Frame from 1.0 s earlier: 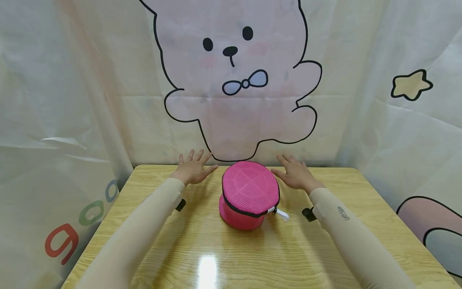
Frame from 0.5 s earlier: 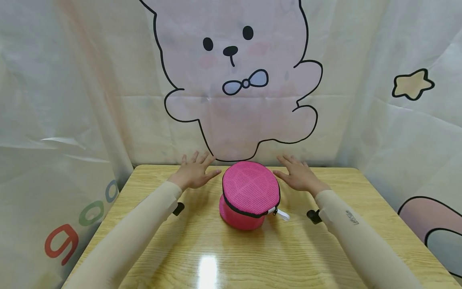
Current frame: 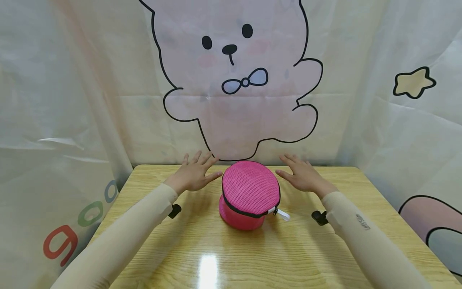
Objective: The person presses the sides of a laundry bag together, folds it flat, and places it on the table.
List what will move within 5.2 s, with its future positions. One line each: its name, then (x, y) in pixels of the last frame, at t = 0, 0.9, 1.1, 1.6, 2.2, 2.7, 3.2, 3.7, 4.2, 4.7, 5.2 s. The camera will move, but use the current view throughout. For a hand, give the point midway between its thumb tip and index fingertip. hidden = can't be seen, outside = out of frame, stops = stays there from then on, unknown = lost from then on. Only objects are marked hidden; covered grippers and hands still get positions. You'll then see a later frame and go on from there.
left hand: (223, 165) (223, 164) (226, 165) (233, 169) unknown
right hand: (282, 164) (281, 164) (281, 164) (278, 167) (271, 172) (267, 176) (263, 180) unknown

